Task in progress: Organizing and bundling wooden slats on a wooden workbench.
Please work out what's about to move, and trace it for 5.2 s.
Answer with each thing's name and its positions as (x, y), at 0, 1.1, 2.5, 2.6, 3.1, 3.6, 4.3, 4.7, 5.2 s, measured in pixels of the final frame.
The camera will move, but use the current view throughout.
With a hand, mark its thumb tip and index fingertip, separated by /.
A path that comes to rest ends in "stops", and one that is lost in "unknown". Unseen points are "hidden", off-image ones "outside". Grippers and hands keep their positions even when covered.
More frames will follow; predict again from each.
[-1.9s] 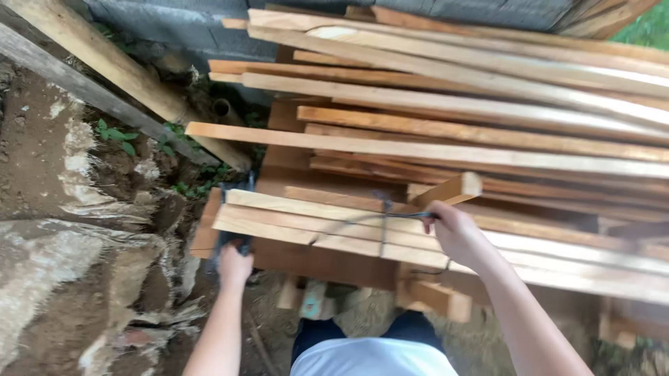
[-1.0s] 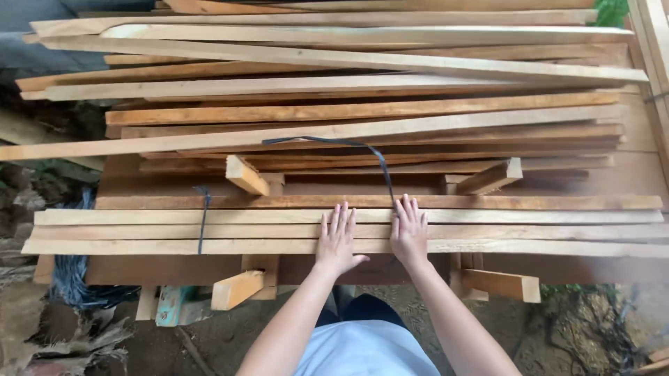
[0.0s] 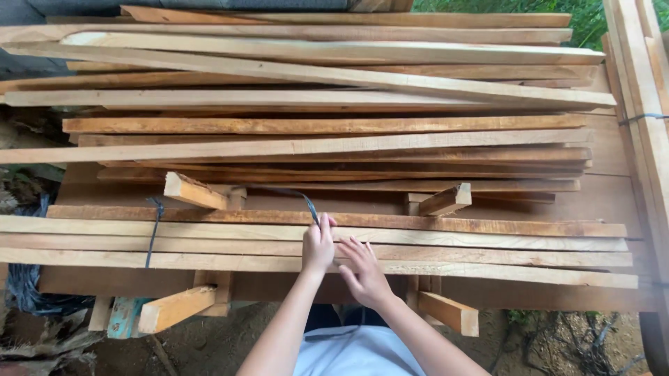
black plastic tie strap: (315, 214) hidden hidden hidden (380, 241) (366, 194) (370, 202) stops
left hand: (326, 214)/(339, 226) (324, 221)/(325, 221) (376, 212)/(376, 208) (375, 211)/(373, 209) (367, 205)/(370, 214) (364, 190)/(365, 199) (370, 207)/(371, 210) (371, 210)/(371, 211) (373, 199)/(375, 209)
right hand: (340, 269)/(336, 246) (352, 272)/(353, 282) (367, 267)/(363, 286) (366, 267)/(361, 285) (392, 196)/(380, 204) (370, 206)/(369, 206) (380, 203)/(382, 203) (382, 213)/(377, 214) (379, 208)/(375, 196)

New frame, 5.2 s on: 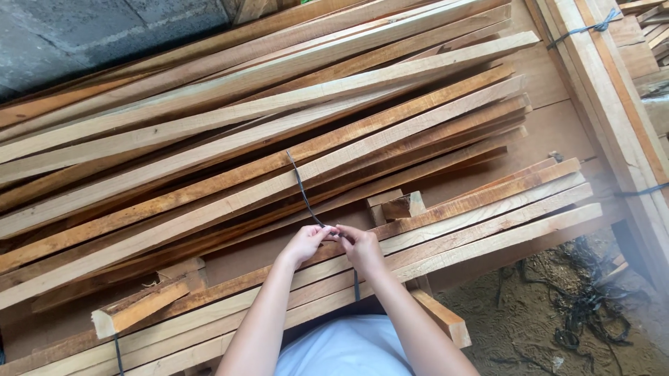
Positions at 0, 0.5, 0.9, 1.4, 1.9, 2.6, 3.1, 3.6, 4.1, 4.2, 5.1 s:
left hand: (333, 227)/(339, 234) (326, 206)/(332, 213) (340, 212)/(341, 226) (335, 231)/(338, 243) (334, 226)/(339, 238) (327, 216)/(335, 225) (323, 221)/(330, 231) (326, 240)/(340, 240) (334, 239)/(337, 234) stops
right hand: (341, 241)/(333, 229) (341, 243)/(343, 254) (344, 254)/(347, 263) (338, 262)/(332, 249) (336, 252)/(334, 243) (331, 251)/(334, 259) (331, 236)/(335, 237) (335, 233)/(334, 238) (336, 233)/(334, 237) (337, 233)/(336, 235) (341, 240)/(342, 244)

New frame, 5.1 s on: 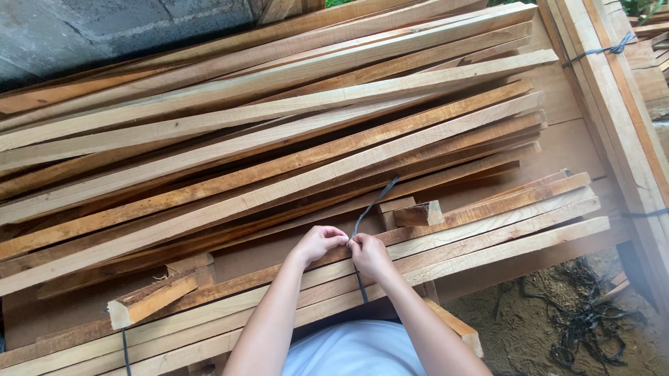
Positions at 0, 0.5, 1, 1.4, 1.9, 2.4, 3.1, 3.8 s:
bundle of wooden slats: (319, 284) (319, 284) (319, 284) (319, 284) (319, 284) (319, 284) (278, 307) (262, 314)
black plastic tie strap: (350, 242) (349, 240) (350, 248) (349, 247) (347, 242) (348, 249) (350, 251) (345, 260)
left hand: (347, 242)/(349, 238) (347, 241)/(348, 238) (345, 233)/(343, 232) (345, 229)/(344, 228) (341, 227)/(342, 227) (329, 222)/(332, 222) (225, 361)/(246, 344) (189, 367)/(220, 339)
right hand: (351, 244)/(351, 248) (348, 248)/(348, 245) (354, 260)/(361, 269) (358, 248)/(356, 250) (358, 247)/(352, 252) (362, 252)/(363, 239) (272, 289)/(295, 263) (210, 304)/(247, 284)

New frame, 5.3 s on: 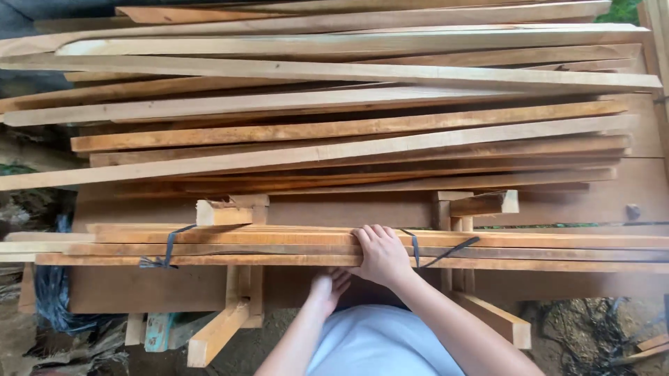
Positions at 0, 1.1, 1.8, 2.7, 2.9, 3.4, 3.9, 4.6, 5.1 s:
bundle of wooden slats: (340, 249) (355, 254) (340, 259) (337, 259) (334, 260) (333, 265) (326, 249) (336, 254) (334, 249)
black plastic tie strap: (416, 251) (452, 233) (416, 257) (409, 268) (405, 263) (405, 270) (390, 257) (395, 264) (394, 269)
left hand: (330, 267)/(341, 265) (337, 276)/(328, 239) (304, 245)/(312, 257) (313, 250)/(310, 266) (309, 259)/(312, 267) (305, 277)/(316, 275) (277, 268)/(292, 267) (302, 270)/(334, 267) (301, 266)/(327, 266)
right hand: (345, 264)/(357, 231) (387, 273)/(388, 232) (359, 235)/(374, 242) (355, 239)/(377, 229) (354, 232)/(377, 240) (348, 235)/(369, 237) (338, 226)/(362, 224) (371, 241)/(394, 225) (394, 283)/(371, 229)

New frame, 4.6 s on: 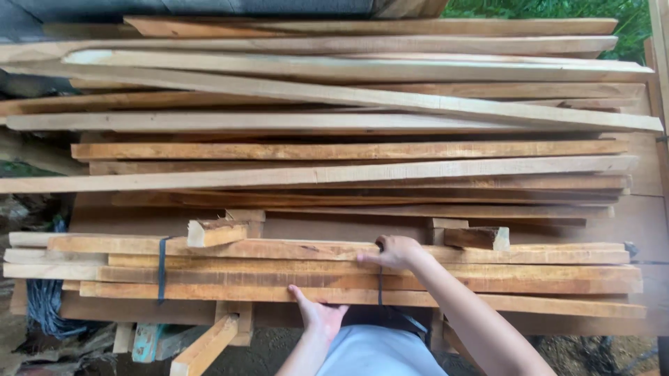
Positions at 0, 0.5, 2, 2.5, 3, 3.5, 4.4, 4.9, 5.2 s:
bundle of wooden slats: (322, 272) (320, 266) (296, 274) (306, 279) (313, 301) (327, 256) (338, 263) (314, 260) (311, 261)
black plastic tie strap: (380, 285) (380, 291) (363, 283) (375, 292) (372, 258) (370, 230) (393, 263) stops
left hand: (286, 288)/(320, 284) (285, 283)/(313, 282) (239, 271)/(263, 303) (250, 305)/(279, 296) (273, 292)/(291, 285) (295, 258)/(299, 252) (332, 282)/(331, 245) (304, 280)/(288, 224) (292, 282)/(273, 236)
right hand: (358, 261)/(383, 244) (379, 303)/(359, 250) (329, 253)/(346, 246) (336, 274)/(357, 253) (356, 328)/(356, 285) (369, 287)/(365, 244) (381, 286)/(385, 247) (318, 288)/(319, 237) (305, 283)/(309, 242)

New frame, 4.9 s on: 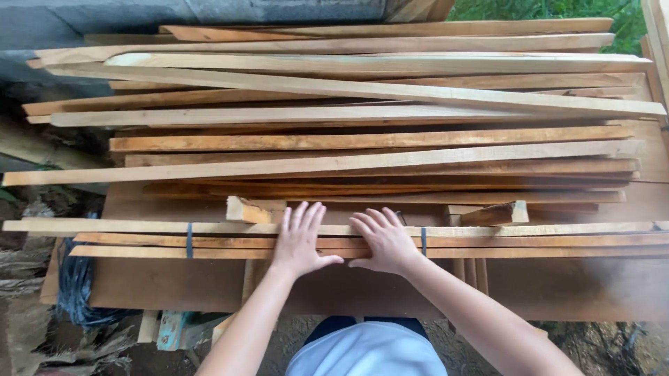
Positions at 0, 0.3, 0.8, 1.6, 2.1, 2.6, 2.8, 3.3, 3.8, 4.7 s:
bundle of wooden slats: (350, 242) (346, 245) (342, 247) (345, 274) (352, 292) (500, 348) outside outside outside outside
black plastic tie strap: (423, 241) (425, 244) (422, 238) (422, 279) (467, 301) outside outside outside outside outside
left hand: (340, 263)/(325, 210) (329, 264)/(310, 221) (312, 256)/(308, 259) (324, 271)/(327, 285) (320, 308)/(334, 294) (468, 366)/(460, 332) outside/(599, 354) outside outside outside
right hand: (355, 269)/(354, 220) (342, 265)/(343, 227) (350, 248)/(368, 225) (350, 241)/(366, 247) (369, 265)/(404, 259) (583, 353)/(588, 333) outside outside outside outside

